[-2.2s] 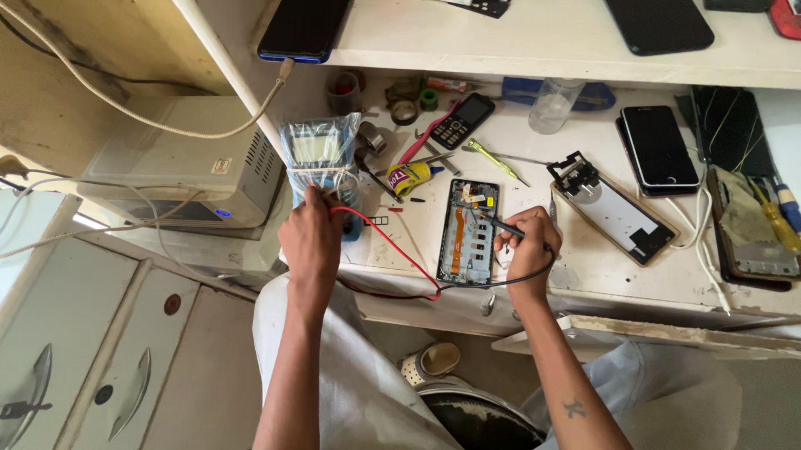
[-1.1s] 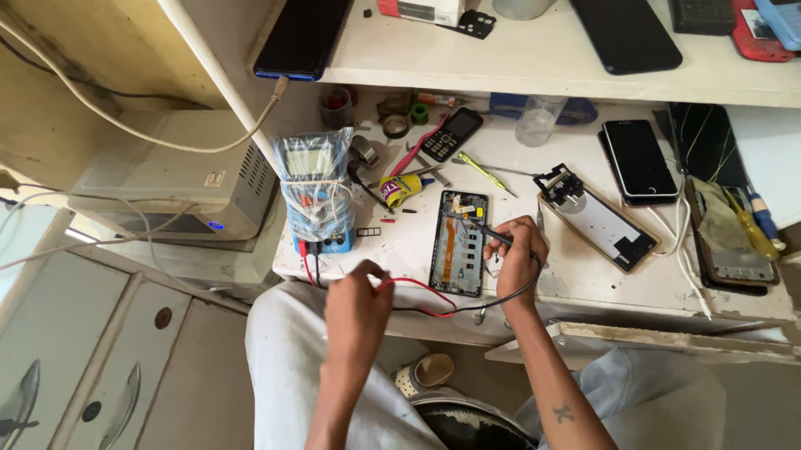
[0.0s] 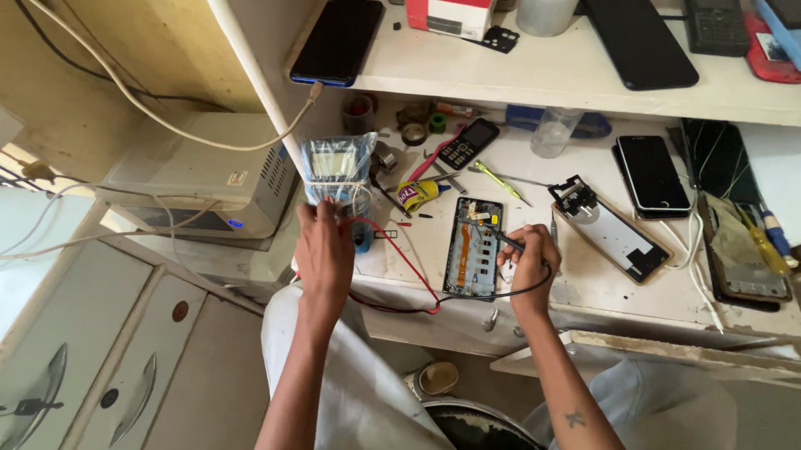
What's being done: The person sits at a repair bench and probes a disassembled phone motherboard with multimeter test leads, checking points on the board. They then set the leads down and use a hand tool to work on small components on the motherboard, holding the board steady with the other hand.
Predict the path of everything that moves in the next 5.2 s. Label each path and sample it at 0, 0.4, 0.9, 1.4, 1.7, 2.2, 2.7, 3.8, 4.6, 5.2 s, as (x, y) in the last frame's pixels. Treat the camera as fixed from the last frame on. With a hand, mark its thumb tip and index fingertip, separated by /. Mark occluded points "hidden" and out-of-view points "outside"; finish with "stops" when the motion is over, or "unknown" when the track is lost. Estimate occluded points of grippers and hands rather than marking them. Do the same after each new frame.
red multimeter probe with lead: (354, 219) (360, 232) (359, 230) (297, 250) (292, 251) (286, 256) (357, 246) hidden hidden hidden
left hand: (342, 220)/(329, 204) (345, 227)/(332, 211) (344, 224)/(332, 215) (346, 223)/(338, 209) (345, 222)/(334, 208) (333, 222)/(333, 216) (357, 234)/(340, 215) (477, 388)/(471, 379) (439, 337)/(438, 330) (465, 344)/(448, 347)
right hand: (529, 229)/(513, 242) (528, 232)/(511, 243) (531, 231)/(515, 244) (539, 234)/(519, 246) (535, 229)/(515, 245) (542, 232)/(520, 245) (533, 228)/(513, 243) (477, 380)/(475, 370) (464, 349)/(475, 326) (466, 344)/(468, 342)

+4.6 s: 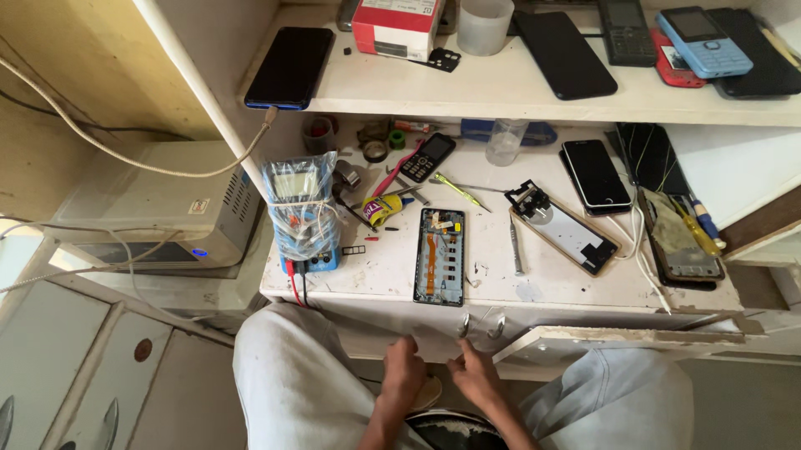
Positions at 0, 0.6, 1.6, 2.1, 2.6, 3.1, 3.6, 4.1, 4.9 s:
silver precision screwdriver: (514, 245) (514, 245) (514, 245) (514, 245) (514, 245) (514, 245) (523, 212) (489, 246) (460, 240)
left hand: (418, 348)/(416, 342) (443, 352)/(427, 357) (426, 265)/(419, 227) (420, 265)/(414, 229) (421, 264)/(418, 227) (423, 264)/(419, 226) (423, 265)/(420, 226) (422, 268)/(428, 235) (422, 269)/(429, 237)
right hand: (443, 357)/(453, 334) (445, 352)/(446, 350) (462, 250)/(465, 231) (452, 240)/(459, 223) (464, 246)/(454, 226) (510, 258)/(529, 251) (532, 222)/(544, 209) (480, 245)/(471, 240) (456, 267)/(444, 246)

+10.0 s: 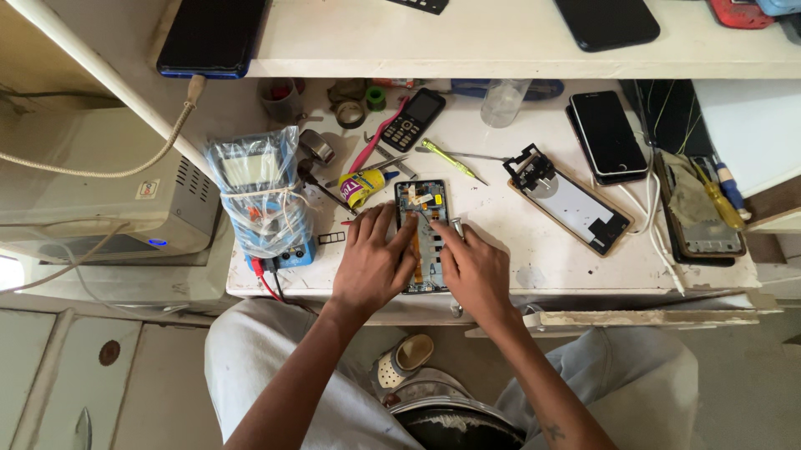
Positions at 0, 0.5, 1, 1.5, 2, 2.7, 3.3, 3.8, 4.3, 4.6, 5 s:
silver precision screwdriver: (457, 228) (459, 227) (460, 228) (460, 228) (481, 222) (511, 262) (510, 271) (501, 260) (477, 261) (486, 258) (504, 166)
right hand: (447, 247)/(435, 219) (445, 249)/(434, 223) (445, 248)/(435, 221) (447, 247)/(436, 220) (482, 220)/(483, 190) (537, 213)/(494, 215) (531, 240)/(504, 285) (522, 233)/(494, 275) (493, 233)/(471, 274) (505, 229)/(480, 270) (522, 135)/(497, 179)

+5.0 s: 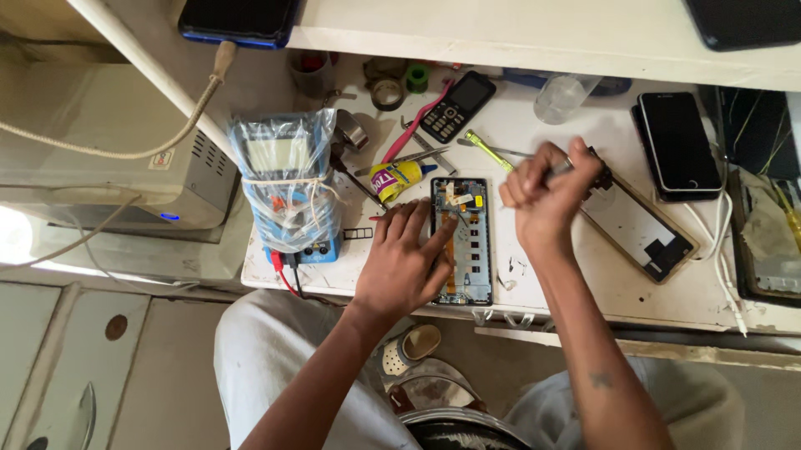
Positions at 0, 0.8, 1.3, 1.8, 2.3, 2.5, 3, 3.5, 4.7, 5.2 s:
silver precision screwdriver: (554, 171) (517, 152) (512, 150) (512, 150) (509, 151) (510, 150) (508, 151) (493, 164) (483, 171) (482, 173)
right hand: (582, 139)/(544, 185) (536, 117)/(511, 164) (532, 115)/(507, 164) (530, 117)/(507, 165) (529, 116)/(505, 165) (529, 115)/(505, 164) (526, 116)/(502, 162) (492, 120)/(478, 135) (490, 168)/(498, 170) (489, 165)/(499, 171)

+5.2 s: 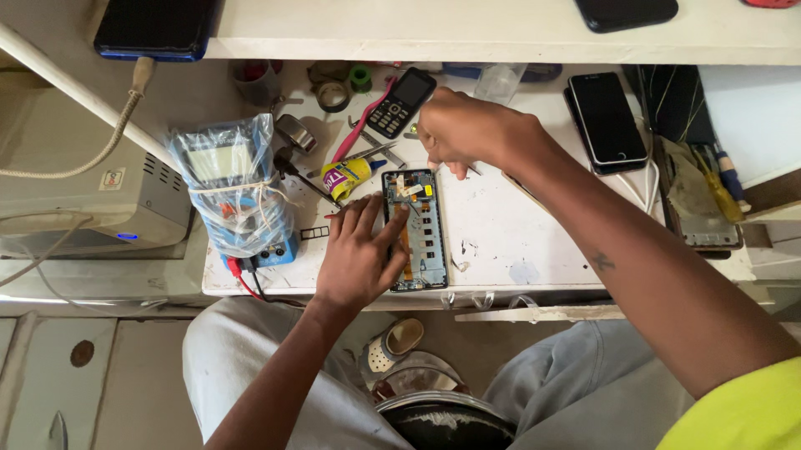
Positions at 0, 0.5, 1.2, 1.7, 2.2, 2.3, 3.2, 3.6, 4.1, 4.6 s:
right hand: (438, 155)/(448, 160) (433, 166)/(445, 156) (436, 159)/(422, 136) (435, 151)/(444, 155) (433, 156)/(444, 155) (431, 157)/(443, 154) (441, 149)/(445, 159) (441, 144)/(443, 158) (438, 157)/(433, 141) (442, 155)/(444, 150)

